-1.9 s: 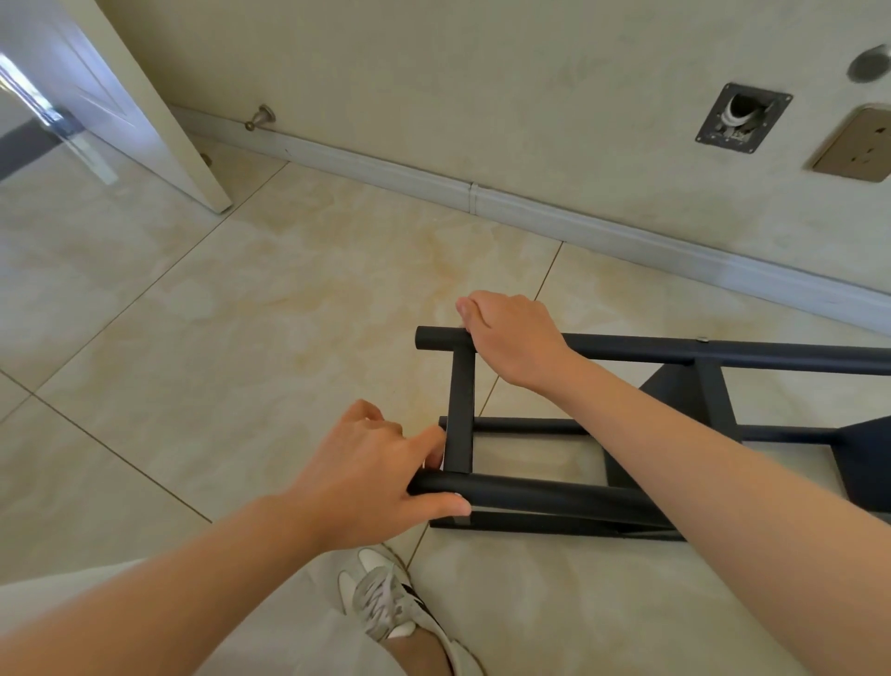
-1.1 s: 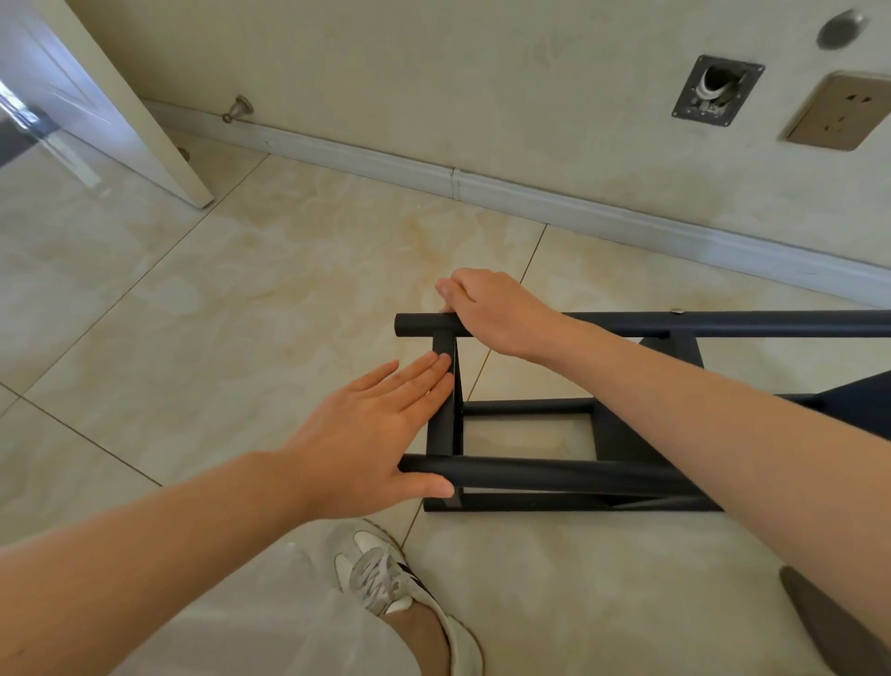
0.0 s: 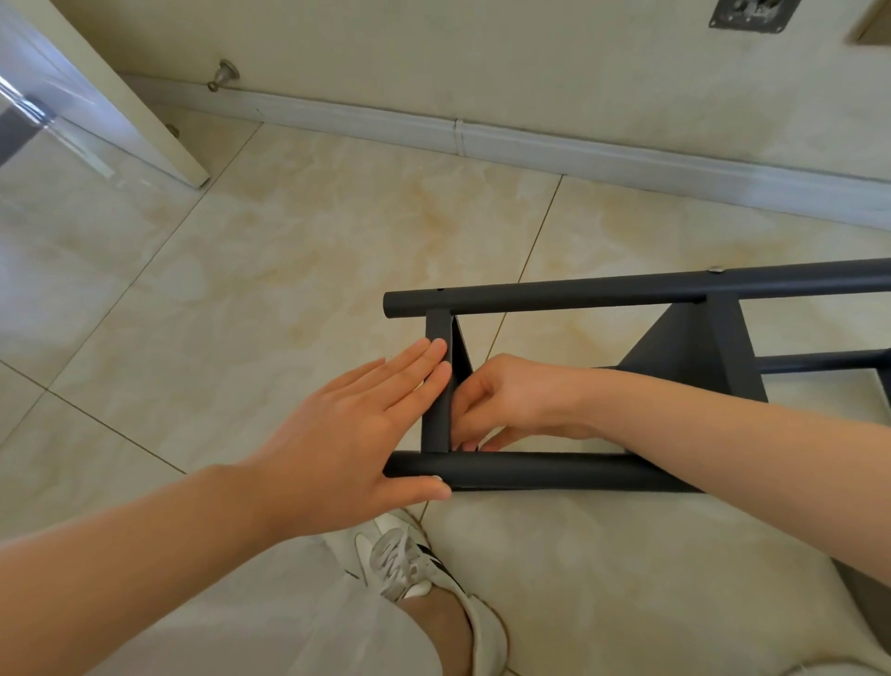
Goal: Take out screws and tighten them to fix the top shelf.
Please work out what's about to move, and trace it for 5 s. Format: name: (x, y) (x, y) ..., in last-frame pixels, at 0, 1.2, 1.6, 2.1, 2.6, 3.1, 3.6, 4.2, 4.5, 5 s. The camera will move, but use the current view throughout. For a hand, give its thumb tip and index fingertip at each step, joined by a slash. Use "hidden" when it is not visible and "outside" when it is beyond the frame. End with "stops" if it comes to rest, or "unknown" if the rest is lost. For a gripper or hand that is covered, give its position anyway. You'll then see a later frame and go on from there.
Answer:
left hand: (459, 487)/(450, 353) (452, 484)/(439, 370) stops
right hand: (444, 434)/(439, 443) (448, 441)/(446, 450) (437, 441)/(436, 456) (439, 445)/(438, 458) (439, 447)/(438, 459) (447, 445)/(444, 455) (448, 445)/(443, 458) (448, 444)/(444, 459) (440, 443)/(439, 459) (444, 445)/(449, 460)

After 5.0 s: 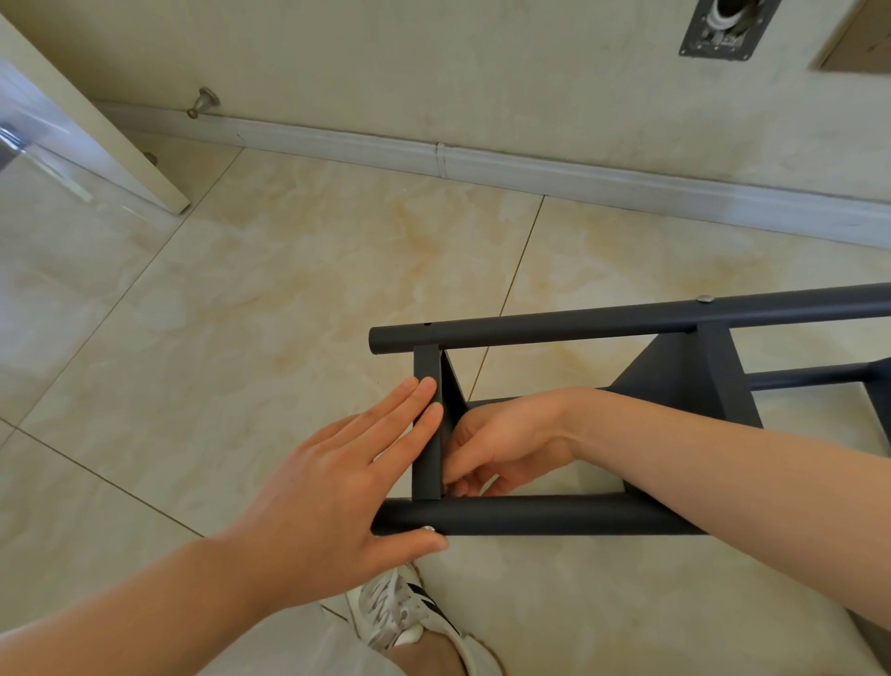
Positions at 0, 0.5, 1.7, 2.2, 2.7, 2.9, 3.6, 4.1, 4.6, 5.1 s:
black three-tier shelf rack: (691, 401) (693, 398) (716, 457) (705, 443) (743, 453) (750, 423) (723, 196) hidden hidden hidden
left hand: (446, 536)/(430, 412) (448, 532)/(433, 409) (466, 470)/(388, 389) (413, 412)/(432, 427) (409, 355)/(414, 350) (390, 252)/(395, 272) unknown
right hand: (432, 484)/(437, 501) (434, 481)/(435, 501) (473, 472)/(462, 461) (635, 453)/(597, 415) (700, 399)/(648, 379) (718, 337)/(652, 309) (805, 35)/outside outside outside outside

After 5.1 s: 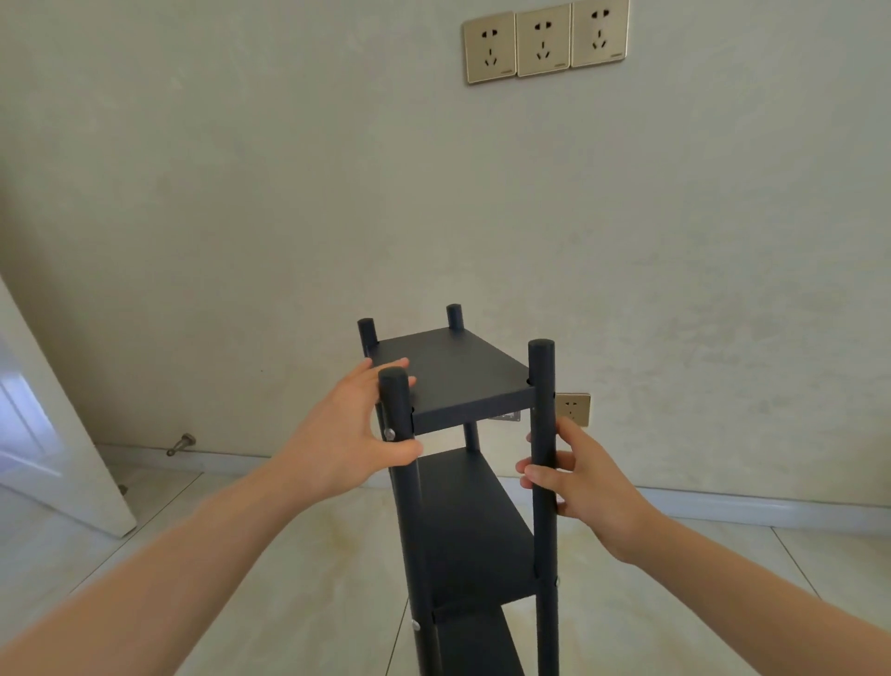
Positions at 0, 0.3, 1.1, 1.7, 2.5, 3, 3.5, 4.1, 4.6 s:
black three-tier shelf rack: (466, 527) (466, 524) (467, 551) (457, 562) (457, 561) (464, 553) (479, 557) stops
left hand: (418, 443)/(412, 364) (405, 441)/(407, 394) (361, 440)/(362, 474) (396, 517)/(416, 493) (418, 498)/(437, 485) (461, 493)/(475, 480) (469, 494)/(482, 490) (483, 496)/(501, 493) (483, 500)/(503, 492)
right hand: (519, 468)/(525, 436) (515, 481)/(521, 448) (468, 542)/(462, 502) (422, 570)/(424, 555) (428, 573)/(431, 571) (466, 561)/(465, 562) outside outside outside

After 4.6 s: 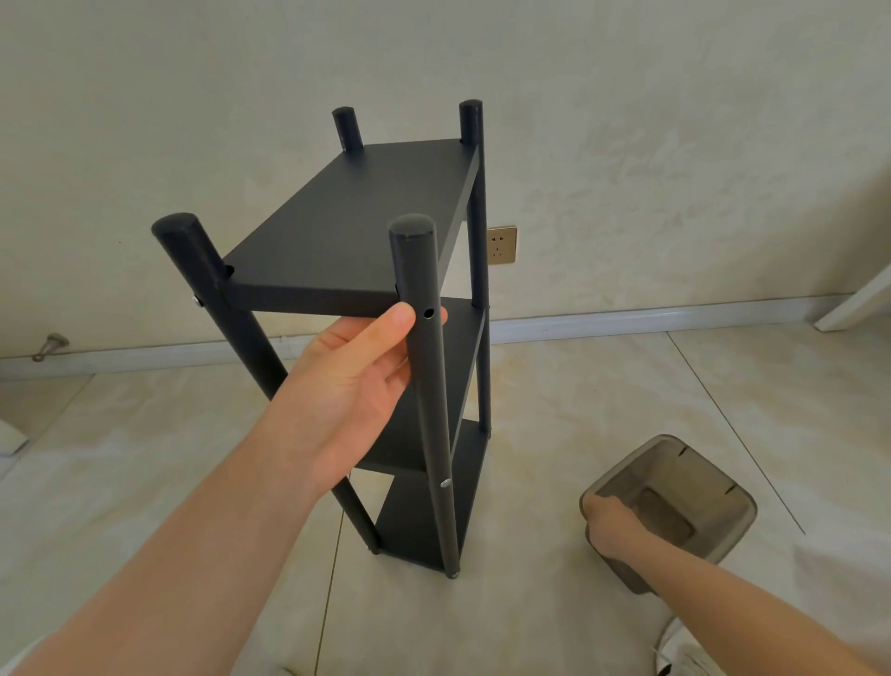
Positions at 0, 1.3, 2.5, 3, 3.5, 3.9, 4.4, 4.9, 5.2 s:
translucent gray plastic bin: (668, 510) (524, 548) stops
long silver screw: hidden hidden hidden hidden hidden (462, 390) (461, 325) stops
right hand: (610, 518)/(603, 527) (507, 568)/(514, 572) (529, 546)/(523, 540) (526, 550)/(522, 550) (504, 482)/(504, 492) (478, 396)/(462, 396) (479, 347)/(465, 337) (465, 363)/(455, 351) (462, 352)/(458, 343)

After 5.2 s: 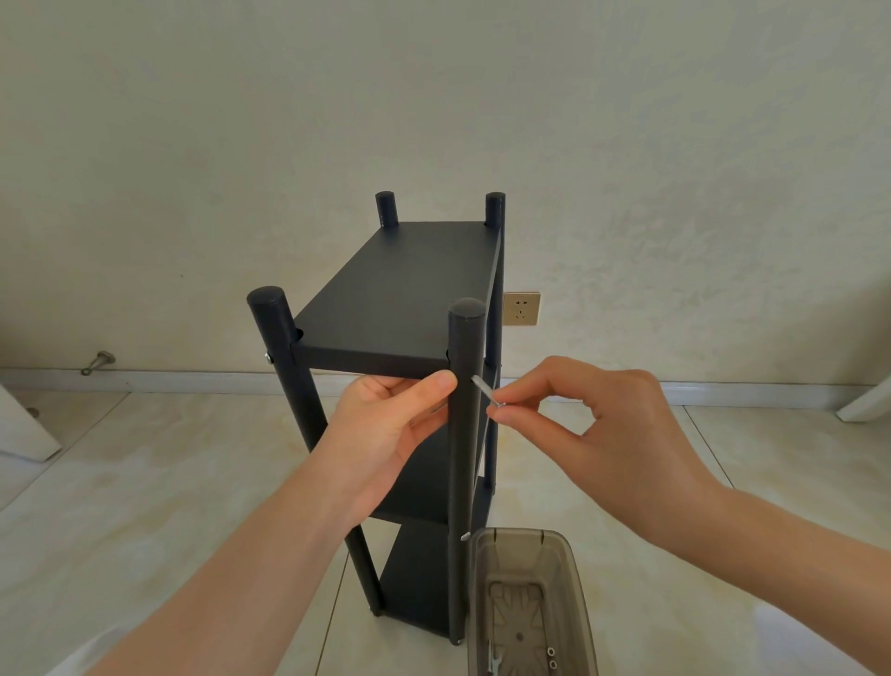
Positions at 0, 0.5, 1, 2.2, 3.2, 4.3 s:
long silver screw: (489, 392) (481, 383) (479, 379) (479, 380) (475, 382) (475, 357)
left hand: (446, 373)/(459, 363) (455, 371)/(466, 360) (453, 370)/(468, 359) (455, 372)/(467, 359) (454, 374)/(468, 364) (449, 339)/(466, 335)
right hand: (492, 413)/(490, 405) (480, 396)/(478, 385) (472, 385)/(483, 380) (472, 392)/(473, 381) (463, 381)/(477, 385) (465, 358)/(476, 353)

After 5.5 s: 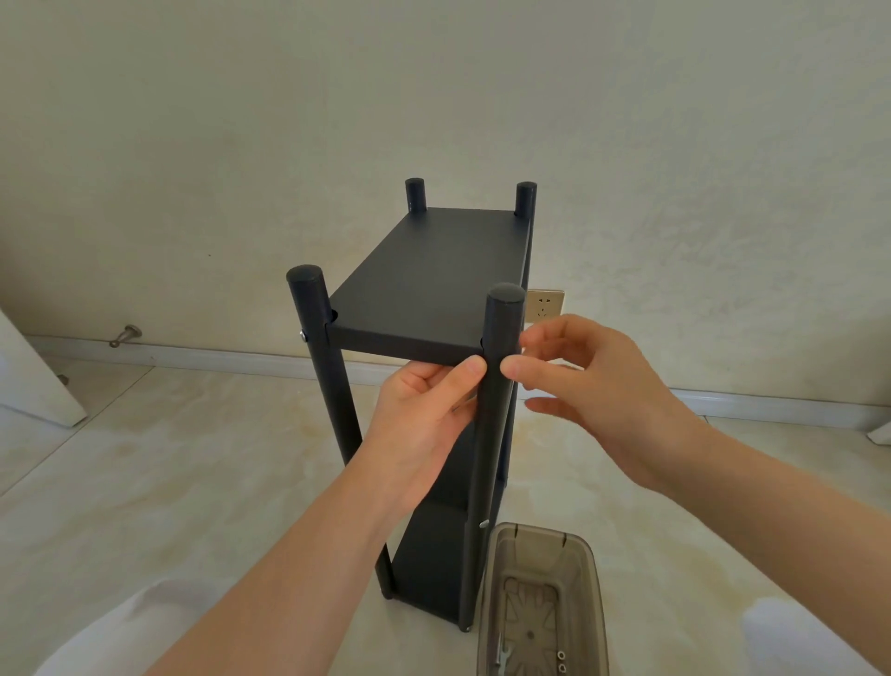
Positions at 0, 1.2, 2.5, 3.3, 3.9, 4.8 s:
translucent gray plastic bin: (542, 609) (542, 609) (542, 609) (558, 621) (610, 625) (617, 628)
small silver nut: (561, 655) (561, 655) hidden hidden hidden (560, 491)
left hand: (478, 359)/(488, 348) (523, 353)/(489, 332) (520, 348)/(488, 329) (517, 346)/(481, 335) (519, 344)/(486, 335) (530, 351)/(499, 319)
right hand: (497, 357)/(514, 337) (531, 306)/(510, 285) (546, 646)/(542, 640) (561, 671)/(547, 647) (614, 671)/(595, 642) (546, 491)/(545, 501)

